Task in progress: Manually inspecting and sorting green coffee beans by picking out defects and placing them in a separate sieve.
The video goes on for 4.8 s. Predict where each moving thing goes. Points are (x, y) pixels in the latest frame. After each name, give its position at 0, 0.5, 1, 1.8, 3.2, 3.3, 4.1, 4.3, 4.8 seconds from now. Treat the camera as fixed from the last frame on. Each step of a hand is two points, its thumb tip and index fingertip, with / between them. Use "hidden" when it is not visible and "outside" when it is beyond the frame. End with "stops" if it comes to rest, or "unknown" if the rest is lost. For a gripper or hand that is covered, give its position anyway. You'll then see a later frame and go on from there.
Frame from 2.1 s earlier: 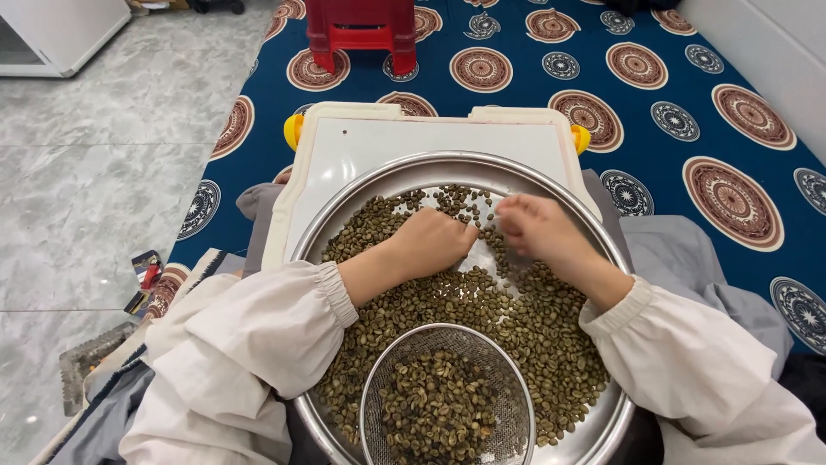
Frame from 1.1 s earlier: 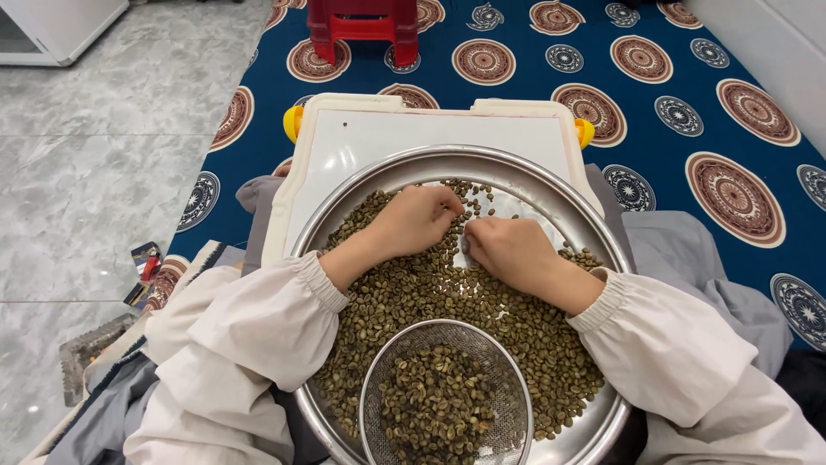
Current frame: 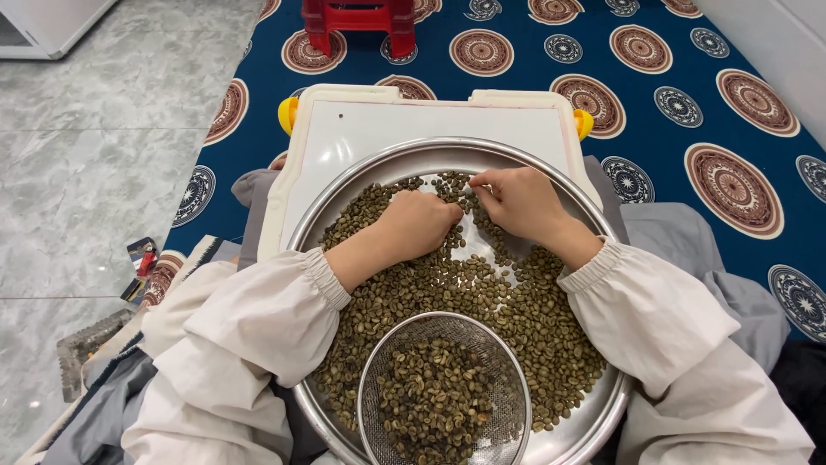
left hand: (450, 217)/(450, 218) (450, 222)/(451, 220) (444, 210)/(447, 206) (443, 200)/(444, 198) (444, 218)/(451, 211) (450, 214)/(446, 212) (436, 216)/(441, 218) (434, 218)/(440, 222) (439, 233)/(438, 233)
right hand: (480, 192)/(475, 188) (477, 196)/(474, 191) (494, 194)/(480, 192) (499, 173)/(484, 179) (476, 230)/(464, 225) (471, 234)/(464, 228) (456, 235)/(451, 229) (462, 226)/(462, 218) (509, 169)/(496, 169)

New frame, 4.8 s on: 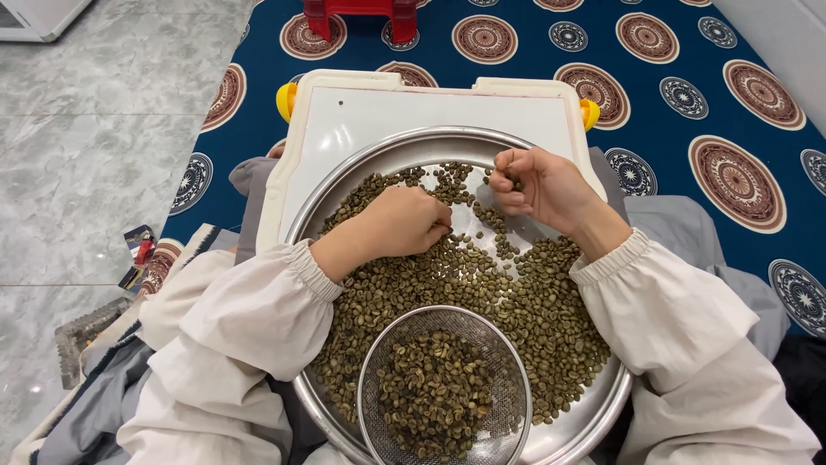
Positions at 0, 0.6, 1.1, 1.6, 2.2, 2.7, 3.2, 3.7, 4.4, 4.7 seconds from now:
handful of defective coffee beans: (515, 182) (514, 212) hidden hidden hidden hidden hidden hidden (560, 220) hidden
left hand: (440, 227)/(439, 227) (440, 227)/(442, 224) (442, 232)/(445, 228) (437, 192)/(434, 198) (452, 229)/(458, 228) (460, 226)/(455, 224) (412, 179)/(420, 181) (465, 235)/(467, 237) (497, 249)/(496, 249) (501, 232)/(492, 236)
right hand: (513, 162)/(500, 162) (502, 203)/(493, 208) (466, 238)/(463, 234) (509, 182)/(500, 186) (487, 239)/(476, 232) (496, 234)/(490, 229) (499, 235)/(492, 231) (505, 251)/(498, 248) (549, 202)/(534, 205) (532, 236)/(516, 230)

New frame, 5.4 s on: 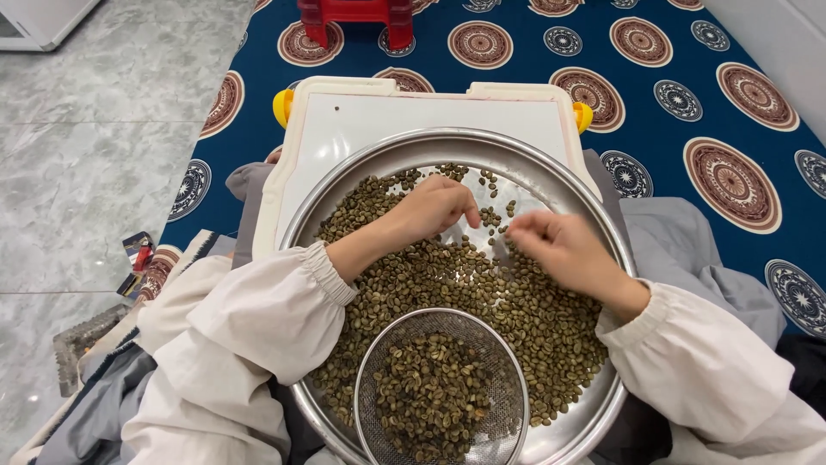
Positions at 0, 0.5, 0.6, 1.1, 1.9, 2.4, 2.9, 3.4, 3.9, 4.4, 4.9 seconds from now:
left hand: (461, 207)/(468, 225) (463, 210)/(473, 212) (467, 214)/(474, 215) (483, 243)/(484, 243) (427, 191)/(427, 194) (413, 232)/(428, 235) (395, 254)/(403, 250) (411, 260)/(413, 254) (419, 218)/(425, 213) (407, 224)/(410, 242) (420, 245)/(427, 244)
right hand: (514, 238)/(505, 237) (505, 221)/(496, 213) (504, 219)/(494, 212) (540, 178)/(532, 179) (518, 241)/(511, 231) (446, 205)/(436, 215) (418, 257)/(412, 248) (445, 233)/(442, 233) (477, 227)/(474, 219) (453, 254)/(447, 249) (472, 226)/(479, 235)

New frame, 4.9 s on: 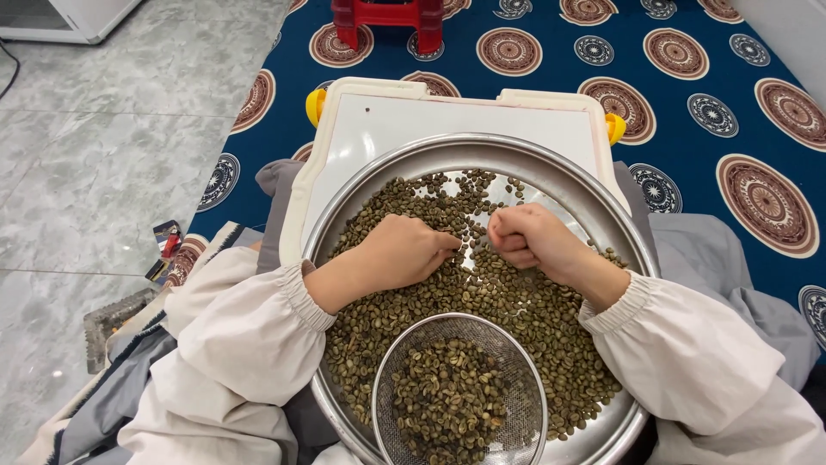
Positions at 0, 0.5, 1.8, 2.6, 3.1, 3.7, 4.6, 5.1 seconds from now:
left hand: (443, 247)/(450, 246) (445, 245)/(447, 239) (443, 241)/(447, 252) (450, 245)/(449, 242) (438, 201)/(433, 210) (434, 247)/(440, 244) (445, 236)/(447, 232) (426, 244)/(429, 266)
right hand: (498, 230)/(505, 239) (475, 254)/(466, 244) (488, 236)/(472, 241) (472, 248)/(466, 238) (512, 197)/(499, 200) (479, 210)/(471, 236) (468, 249)/(458, 242) (481, 253)/(467, 250)

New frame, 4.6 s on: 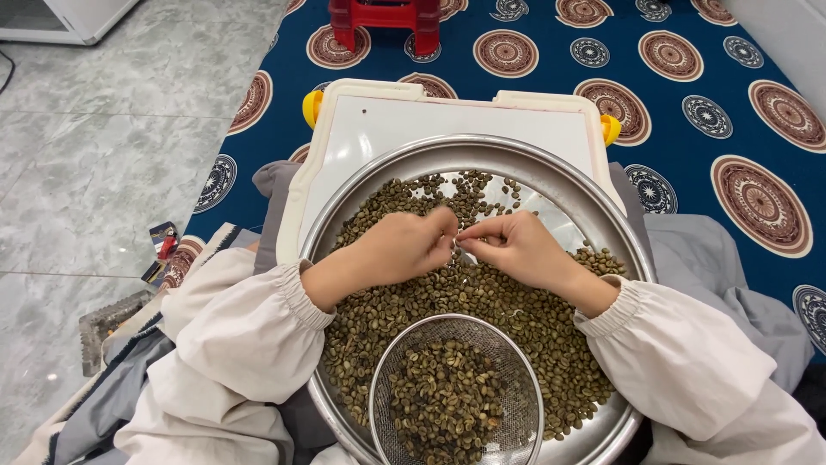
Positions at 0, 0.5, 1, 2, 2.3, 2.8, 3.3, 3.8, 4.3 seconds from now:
left hand: (444, 238)/(446, 233) (425, 245)/(428, 268) (432, 247)/(434, 241) (413, 213)/(414, 225) (414, 215)/(415, 231) (428, 227)/(438, 240) (435, 254)/(442, 248) (430, 217)/(430, 233) (442, 249)/(443, 247)
right hand: (467, 250)/(457, 243) (480, 254)/(466, 251) (521, 214)/(514, 217) (453, 254)/(444, 241) (451, 256)/(445, 249) (468, 247)/(463, 241) (477, 241)/(467, 239) (478, 254)/(474, 252) (497, 219)/(486, 230)

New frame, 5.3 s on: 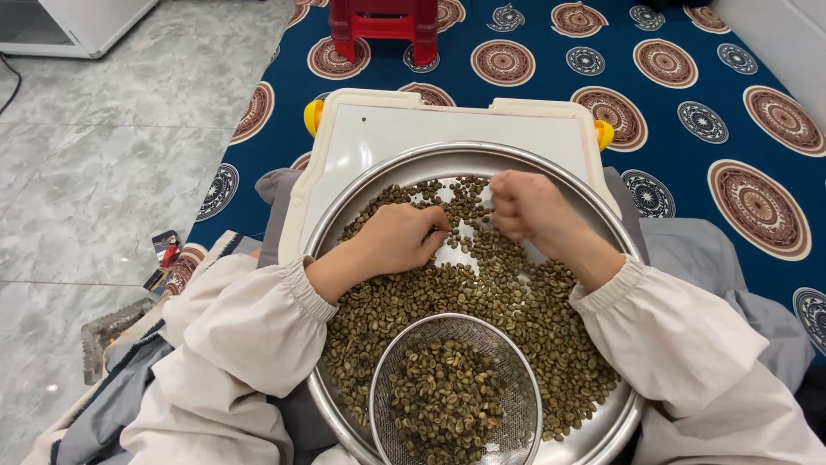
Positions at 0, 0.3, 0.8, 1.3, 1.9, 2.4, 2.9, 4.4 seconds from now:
left hand: (435, 229)/(441, 228) (435, 227)/(438, 228) (444, 217)/(441, 213) (407, 198)/(416, 207) (465, 330)/(477, 351) (428, 423)/(481, 402) (475, 241)/(480, 243) (468, 241)/(470, 241)
right hand: (496, 183)/(475, 185) (492, 196)/(503, 209) (463, 243)/(457, 236) (479, 238)/(490, 258) (450, 457)/(427, 429) (515, 309)/(499, 301) (496, 245)/(502, 244) (517, 250)/(510, 245)

